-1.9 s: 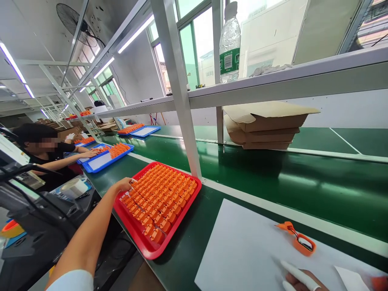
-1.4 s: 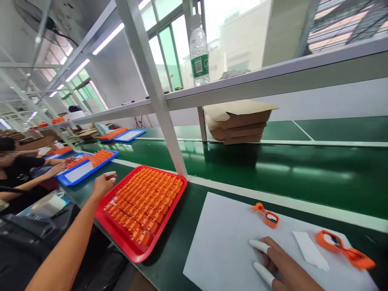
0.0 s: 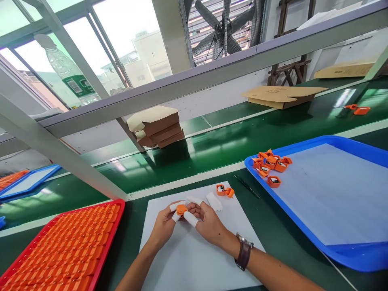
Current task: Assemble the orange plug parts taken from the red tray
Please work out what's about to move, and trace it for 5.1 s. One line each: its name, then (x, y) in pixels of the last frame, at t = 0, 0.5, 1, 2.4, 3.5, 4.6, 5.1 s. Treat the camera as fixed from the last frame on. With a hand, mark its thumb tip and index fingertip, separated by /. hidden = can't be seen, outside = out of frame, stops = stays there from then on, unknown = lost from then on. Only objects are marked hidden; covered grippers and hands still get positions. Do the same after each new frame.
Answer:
orange plug: (182, 210) (187, 215) (191, 220) (194, 226) stops
left hand: (181, 211)/(186, 204) (177, 220)/(180, 209) (181, 225)/(183, 209) (184, 226)/(186, 219) (184, 227)/(185, 215) (184, 224)/(187, 212) (184, 225)/(187, 211)
right hand: (186, 216)/(186, 200) (186, 219)/(185, 209) (190, 219)/(186, 209) (187, 220)/(184, 218) (189, 221)/(185, 216) stops

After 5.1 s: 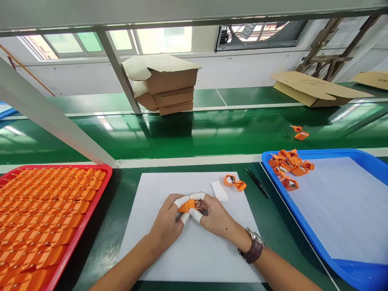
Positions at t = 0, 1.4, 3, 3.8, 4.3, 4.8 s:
orange plug: (189, 205) (179, 205) outside hidden hidden hidden
orange plug: (300, 133) (300, 133) (300, 133) (300, 133) (300, 133) (241, 133)
left hand: (184, 210)/(191, 197) (180, 210)/(183, 200) outside unknown

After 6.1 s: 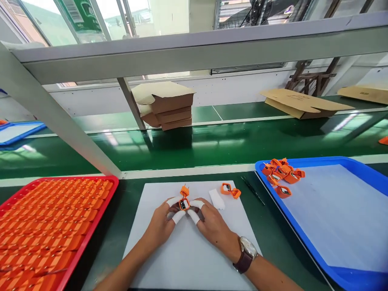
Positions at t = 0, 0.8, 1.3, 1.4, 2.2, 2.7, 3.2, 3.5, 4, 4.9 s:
orange plug: (184, 200) (179, 211) (181, 208) (182, 208) (184, 209) stops
left hand: (183, 212)/(184, 198) (176, 216)/(181, 210) (180, 218)/(184, 203) (180, 219)/(183, 204) (176, 218)/(185, 210) (175, 218)/(186, 214) (180, 218)/(186, 209) (182, 218)/(186, 206) (180, 217)/(188, 210) (182, 218)/(186, 204)
right hand: (194, 211)/(188, 206) (190, 216)/(188, 204) (190, 214)/(188, 205) (191, 213)/(189, 204) (189, 216)/(184, 210) (188, 214)/(186, 210) (189, 214)/(187, 208) (190, 213)/(187, 206) (191, 215)/(185, 209) (193, 203)/(188, 208)

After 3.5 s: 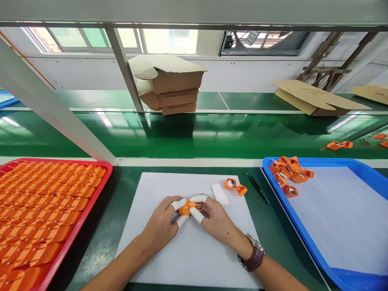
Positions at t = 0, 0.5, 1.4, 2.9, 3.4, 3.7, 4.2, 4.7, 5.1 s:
orange plug: (235, 187) (235, 187) (235, 187) (235, 187) (235, 187) (235, 187) (235, 187) (235, 187) (222, 175)
orange plug: (188, 208) (190, 208) (189, 208) outside outside outside hidden hidden hidden
left hand: (182, 213)/(188, 201) (180, 212)/(191, 205) (183, 212)/(188, 200) outside outside outside (76, 192)/(80, 173) (227, 190)/(242, 177) (225, 183)/(225, 171)
right hand: (192, 209)/(189, 201) (194, 211)/(188, 205) (197, 199)/(191, 203) unknown

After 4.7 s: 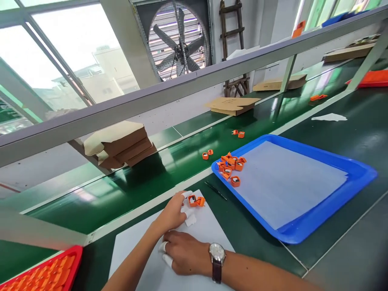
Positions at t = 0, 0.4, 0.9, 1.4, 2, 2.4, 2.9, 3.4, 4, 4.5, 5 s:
orange plug: (196, 200) (180, 200) (151, 232) (144, 236) (146, 240) (147, 240) (153, 234) (153, 235) (147, 240) (151, 237) (151, 231)
orange plug: (207, 154) (207, 154) (207, 154) (207, 154) (173, 174) (176, 171) (243, 169) (234, 164) hidden hidden hidden
orange plug: (238, 133) (238, 133) (238, 133) (238, 133) (238, 133) (238, 133) (238, 133) (238, 133) (188, 160) (207, 158) (239, 185)
left hand: (188, 212)/(194, 194) (182, 207)/(181, 195) (145, 235)/(150, 227) (146, 238)/(146, 234) (146, 243)/(151, 238) (146, 245)/(152, 236) (152, 242)/(154, 231) (151, 242)/(154, 232) (145, 245)/(152, 238) (149, 244)/(155, 233) (146, 243)/(148, 235)
right hand: (171, 259)/(168, 256) (169, 259)/(167, 254) (172, 235)/(167, 238) (187, 210)/(184, 211) (175, 178)/(174, 171) (177, 173)/(179, 169) (236, 171)/(239, 171) (226, 164)/(229, 163) (189, 164)/(189, 159) (213, 162)/(207, 156) (246, 191)/(237, 182)

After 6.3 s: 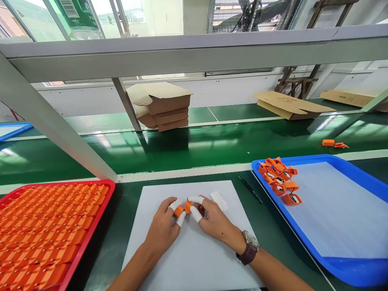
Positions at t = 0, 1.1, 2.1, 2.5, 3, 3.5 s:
right hand: (193, 209)/(186, 202) (192, 207)/(191, 199) (193, 214)/(187, 208) (192, 214)/(190, 209) stops

